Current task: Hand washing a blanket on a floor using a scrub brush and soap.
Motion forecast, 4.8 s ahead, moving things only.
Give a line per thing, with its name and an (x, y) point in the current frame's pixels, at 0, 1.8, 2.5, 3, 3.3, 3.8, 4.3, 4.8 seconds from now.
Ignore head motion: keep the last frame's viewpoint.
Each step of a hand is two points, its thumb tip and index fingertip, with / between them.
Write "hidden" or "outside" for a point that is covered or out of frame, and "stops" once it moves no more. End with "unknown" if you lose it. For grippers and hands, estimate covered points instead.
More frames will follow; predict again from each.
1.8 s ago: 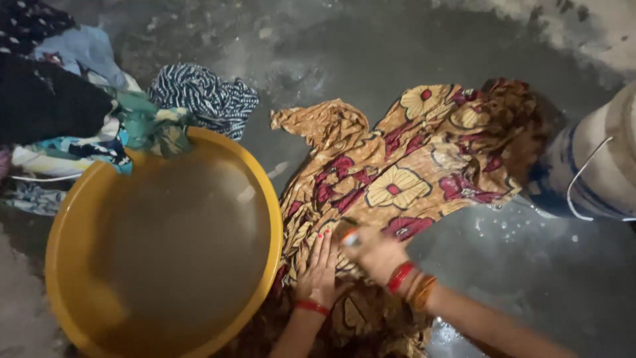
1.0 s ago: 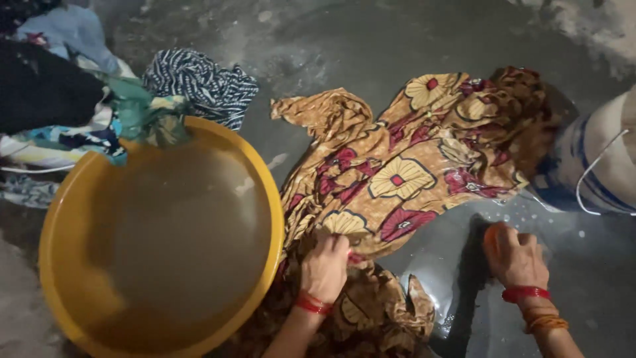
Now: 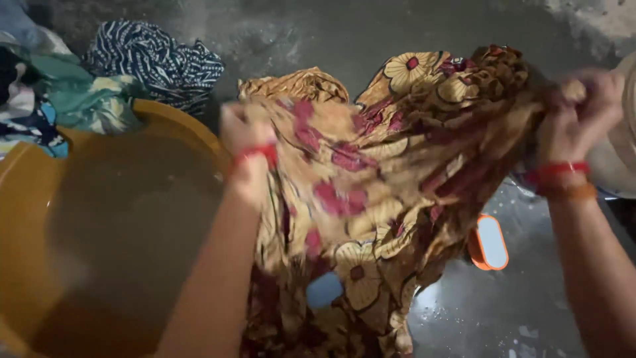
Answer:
tan and maroon floral cloth: (383, 184) (373, 186) (370, 190) (366, 190) (365, 185) (365, 185) (365, 185) (368, 181)
orange and white scrub brush: (489, 243) (489, 243) (489, 243) (489, 243) (489, 243) (510, 241) (358, 255) (378, 223)
blue soap bar: (324, 290) hidden hidden hidden (375, 214) outside outside outside
left hand: (257, 112)/(252, 111) (320, 267)/(317, 233) (312, 296)/(315, 267) (305, 303)/(300, 272) (317, 287)/(316, 263) (255, 335)/(252, 324) outside/(214, 352) (264, 259)/(252, 234)
right hand: (565, 98)/(562, 93) (461, 170)/(473, 165) (427, 184)/(426, 185) (396, 187)/(389, 166) (390, 198)/(381, 183) (511, 253)/(527, 215) (383, 262)/(385, 223) (384, 220)/(393, 190)

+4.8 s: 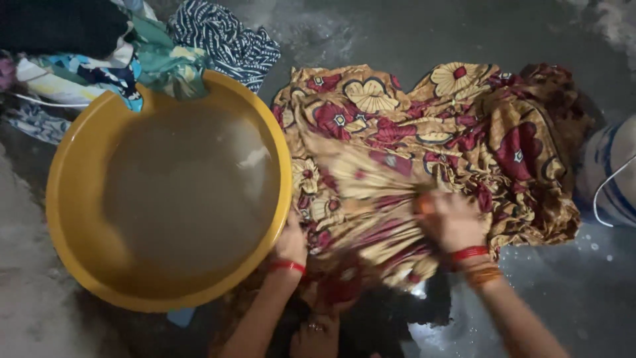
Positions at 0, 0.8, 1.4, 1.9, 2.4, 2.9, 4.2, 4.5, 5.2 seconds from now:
tan and maroon floral cloth: (412, 179) (432, 155) (437, 157) (426, 174) (429, 187) (429, 178) (424, 190) (426, 191) (431, 191)
orange and white scrub brush: (431, 207) (515, 196) (408, 241) (470, 332) (491, 242) (374, 218) (429, 190) (449, 178) (423, 189)
left hand: (299, 236)/(293, 211) (367, 91)/(364, 76) (335, 233)/(341, 205) (332, 231)/(331, 219) (366, 302)/(363, 285) (321, 268)/(319, 262) (319, 277)/(311, 270) (256, 196)/(264, 189) (337, 247)/(327, 217)
right hand: (423, 218)/(436, 191) (499, 205)/(511, 189) (400, 266)/(396, 232) (472, 337)/(444, 314) (476, 244)/(485, 216) (366, 236)/(356, 220) (425, 218)/(412, 193) (440, 191)/(439, 167) (410, 202)/(411, 185)

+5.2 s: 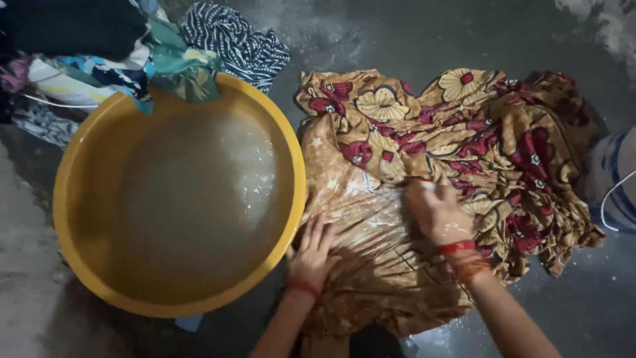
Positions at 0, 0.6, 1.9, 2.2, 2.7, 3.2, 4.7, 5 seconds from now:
tan and maroon floral cloth: (432, 194) (435, 197) (411, 202) (426, 189) (425, 187) (420, 200) (414, 189) (422, 199)
orange and white scrub brush: (425, 192) (463, 178) (474, 190) (409, 222) (352, 248) (406, 211) (448, 185) (422, 203)
left hand: (339, 251)/(329, 221) (291, 267)/(287, 255) (333, 282)/(325, 268) (330, 271)/(324, 263) (321, 258)/(318, 250) (326, 250)/(323, 239) (336, 320)/(345, 309) (352, 246)/(342, 219)
right hand: (412, 205)/(412, 188) (444, 187)/(443, 175) (457, 212)/(456, 187) (403, 239)/(400, 223) (371, 244)/(360, 233) (429, 223)/(419, 205) (450, 206)/(433, 190) (437, 216)/(421, 196)

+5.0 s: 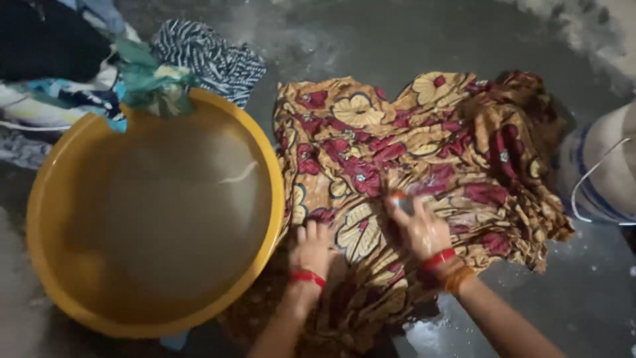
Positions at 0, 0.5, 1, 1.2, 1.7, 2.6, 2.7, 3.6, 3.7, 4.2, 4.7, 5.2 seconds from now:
tan and maroon floral cloth: (402, 199) (401, 196) (396, 206) (408, 196) (405, 203) (404, 204) (401, 206) (404, 199) (406, 195) (395, 208) (394, 211) (380, 224)
orange and white scrub brush: (401, 204) (358, 253) (416, 205) (368, 235) (352, 256) (475, 193) (488, 185) (342, 257) (358, 237) (466, 183) (505, 265) (419, 301)
left hand: (337, 251)/(326, 225) (346, 295)/(346, 287) (343, 272)/(339, 260) (331, 265)/(329, 260) (351, 300)/(356, 292) (313, 272)/(317, 266) (313, 274)/(317, 268) (324, 256)/(324, 244) (323, 254)/(323, 249) (335, 248)/(328, 241) (338, 255)/(331, 248) (414, 268)/(420, 251)
right hand: (417, 215)/(400, 196) (409, 240)/(395, 226) (426, 225)/(422, 209) (381, 240)/(363, 234) (362, 262)/(357, 255) (470, 208)/(454, 193) (476, 200)/(465, 183) (361, 255)/(346, 244) (361, 240)/(351, 228) (465, 204)/(450, 185) (526, 282)/(482, 256) (417, 320)/(428, 288)

